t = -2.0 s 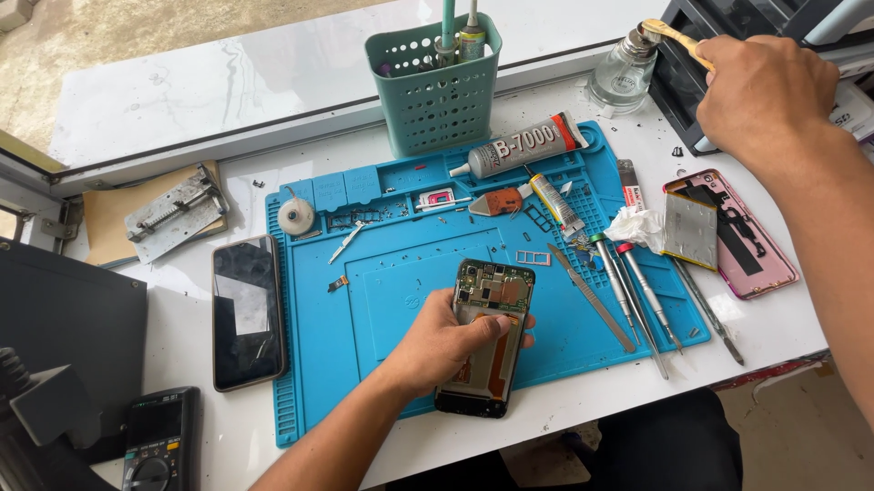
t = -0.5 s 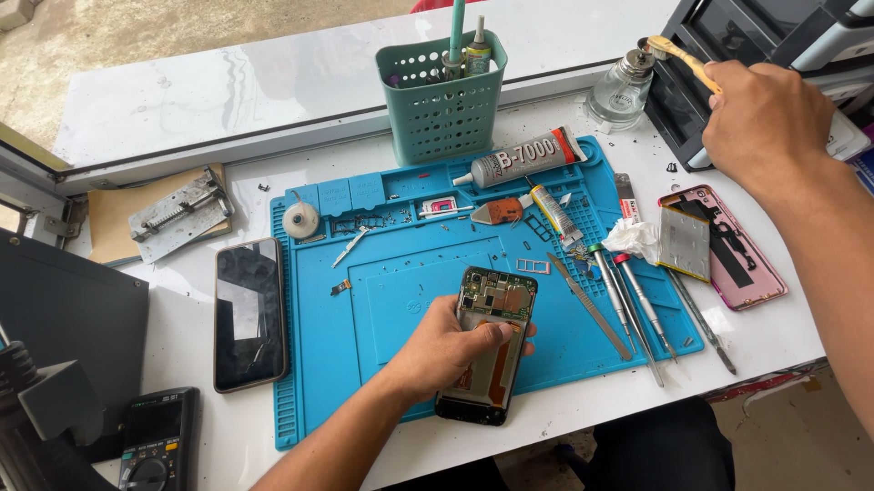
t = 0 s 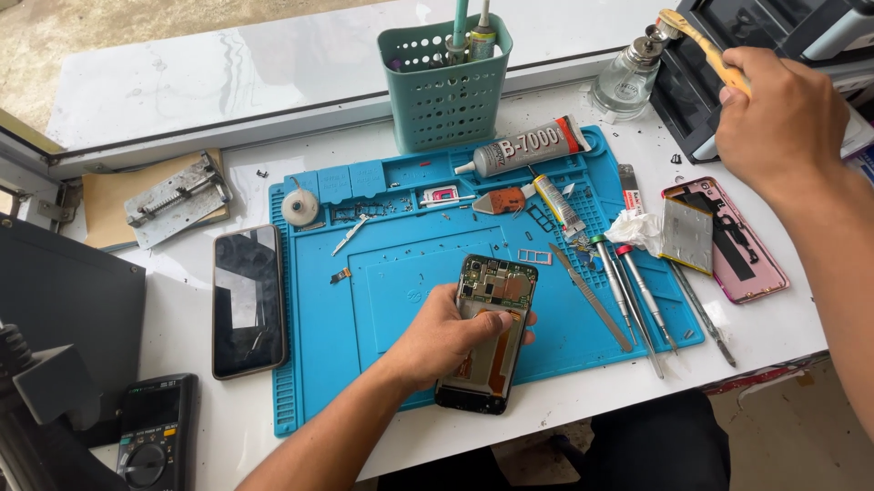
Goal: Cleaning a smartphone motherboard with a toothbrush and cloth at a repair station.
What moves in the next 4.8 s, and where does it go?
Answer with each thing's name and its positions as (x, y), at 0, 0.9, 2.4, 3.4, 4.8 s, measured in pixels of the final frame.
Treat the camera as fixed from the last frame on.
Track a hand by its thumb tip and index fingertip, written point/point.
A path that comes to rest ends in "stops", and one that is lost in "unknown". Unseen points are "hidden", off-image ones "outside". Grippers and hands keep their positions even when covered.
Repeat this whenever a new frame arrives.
yellow toothbrush: (720, 61) (599, 297) (549, 305) (539, 310) (552, 308)
right hand: (736, 91)/(732, 59) (633, 318)/(629, 291) (584, 320)/(584, 298) (571, 324)/(571, 301) (589, 321)/(586, 299)

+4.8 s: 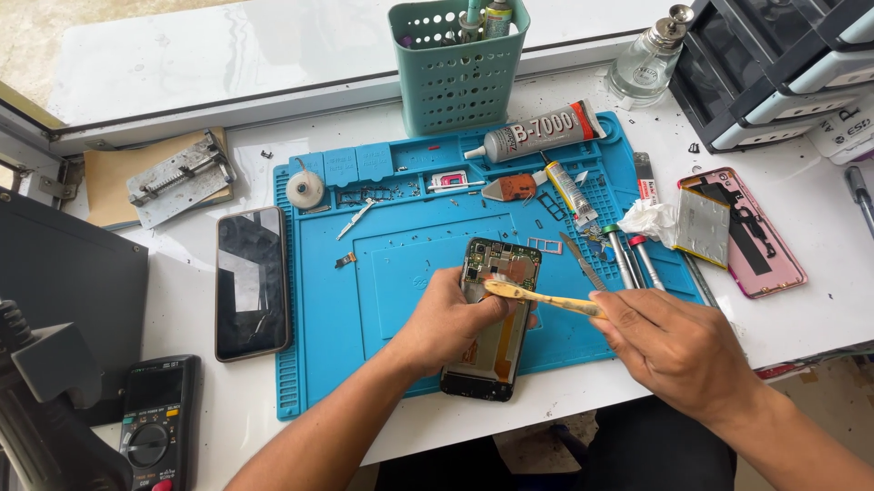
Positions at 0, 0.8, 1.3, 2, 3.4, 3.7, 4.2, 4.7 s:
yellow toothbrush: (560, 303) (583, 305) (561, 304) (574, 307) (594, 302) (573, 303) (555, 307) (598, 317)
right hand: (599, 318)/(596, 295) (625, 323)/(623, 298) (599, 321)/(596, 296) (613, 325)/(610, 300) (636, 326)/(631, 302) (611, 326)/(609, 297) (594, 329)/(587, 301) (640, 341)/(634, 315)

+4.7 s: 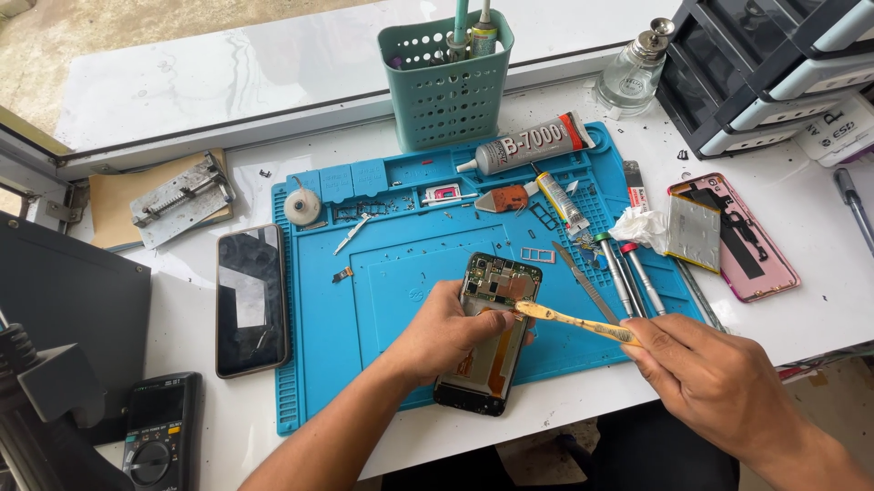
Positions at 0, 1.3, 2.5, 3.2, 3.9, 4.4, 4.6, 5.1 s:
yellow toothbrush: (589, 325) (596, 319) (574, 320) (584, 319) (706, 268) (663, 262) (644, 250) (642, 253)
left hand: (512, 309)/(513, 312) (508, 306)/(517, 298) (507, 303)/(514, 301) (504, 302)/(509, 292) stops
right hand: (630, 347)/(624, 321) (637, 341)/(633, 314) (616, 345)/(608, 310) (624, 341)/(619, 312) (729, 317)/(731, 300) (692, 296)/(685, 273) (665, 282)/(659, 259) (671, 286)/(673, 269)

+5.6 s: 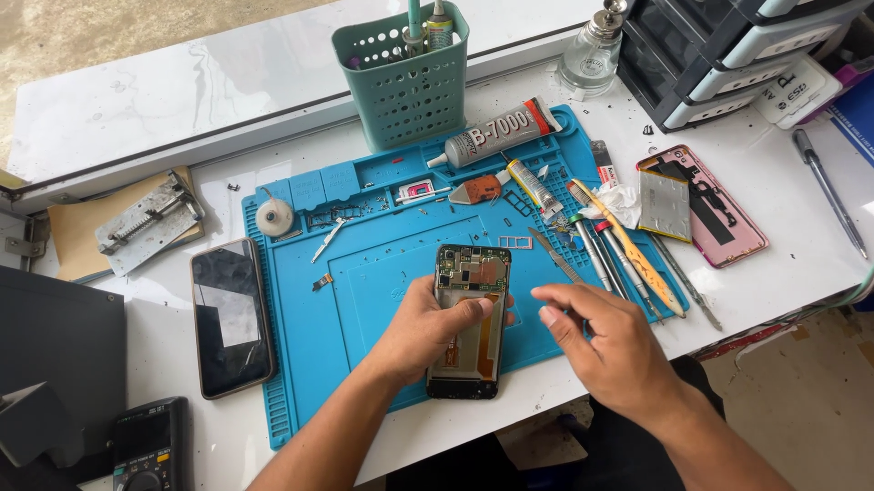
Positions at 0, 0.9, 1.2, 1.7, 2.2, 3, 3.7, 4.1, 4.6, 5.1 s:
opened smartphone with exposed motherboard: (468, 321) (467, 320) (465, 321) (468, 325) (468, 324) (470, 324) (458, 306) (466, 307) (464, 316) (464, 316)
left hand: (492, 298)/(501, 286) (458, 282)/(474, 284) (455, 289)/(471, 284) (455, 276)/(452, 288) (453, 278)/(459, 282) (473, 279)/(483, 293) (446, 264)/(456, 268) (452, 263)/(469, 262) (462, 268)/(477, 267) (457, 263)/(476, 268)
right hand: (546, 316)/(533, 291) (505, 342)/(498, 299) (494, 349)/(498, 299) (496, 351)/(500, 299) (497, 350)/(500, 296) (500, 346)/(505, 291) (488, 318)/(479, 268) (498, 317)/(495, 268) (495, 331)/(490, 284) (494, 332)/(492, 285)

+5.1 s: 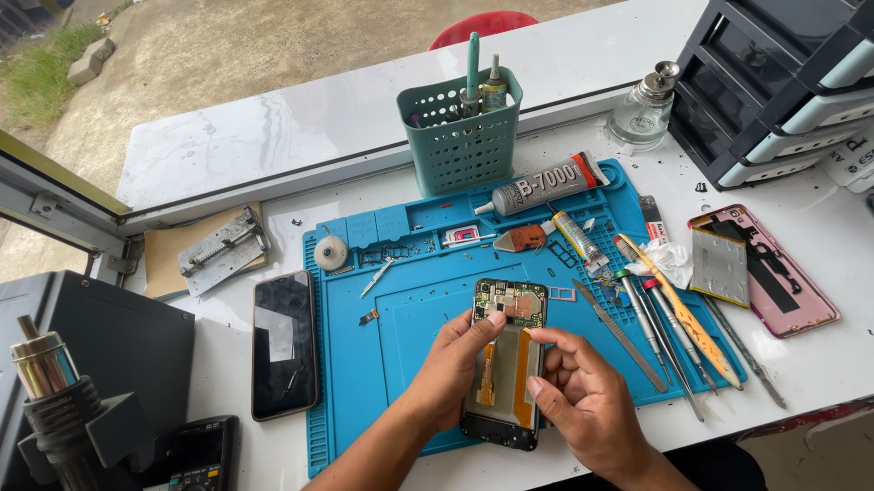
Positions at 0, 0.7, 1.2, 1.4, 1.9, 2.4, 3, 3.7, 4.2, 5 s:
crumpled white cloth: (668, 262) (668, 262) (668, 262) (668, 262) (668, 262) (668, 262) (668, 262) (664, 258) (681, 226) (599, 289)
left hand: (500, 311)/(518, 316) (504, 325)/(512, 329) (505, 316)/(522, 325) (515, 328)/(524, 329) (525, 341)/(529, 341) (518, 332)/(523, 328) (521, 338)/(526, 335) (524, 340)/(527, 334) (523, 341)/(521, 332) (516, 335)/(517, 327)
right hand: (533, 383)/(532, 334) (533, 384)/(532, 334) (532, 384)/(530, 336) (533, 386)/(530, 341) (534, 391)/(533, 350) (543, 384)/(563, 315) (538, 392)/(543, 326) (677, 276)/(670, 235) (699, 237)/(715, 240) (614, 289)/(597, 242)

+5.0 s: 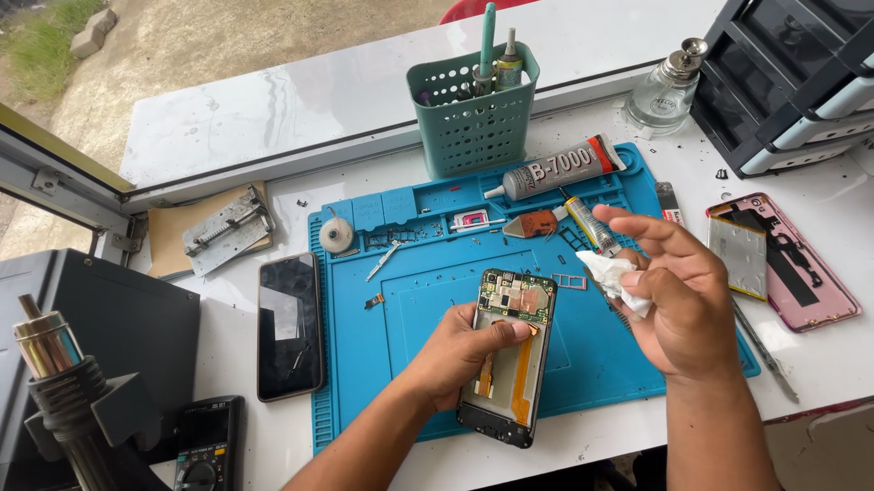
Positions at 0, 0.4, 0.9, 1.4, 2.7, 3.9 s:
crumpled white cloth: (615, 280) (575, 285) (564, 284) (535, 303) (532, 326) (531, 326)
left hand: (525, 324)/(527, 316) (527, 321)/(528, 309) (524, 313)/(527, 301) (530, 320)/(536, 305) (544, 334)/(541, 331) (542, 331)/(538, 331)
right hand: (631, 279)/(615, 230) (588, 281)/(566, 254) (560, 290)/(562, 272) (544, 305)/(541, 306) (551, 335)/(538, 342) (545, 332)/(558, 339)

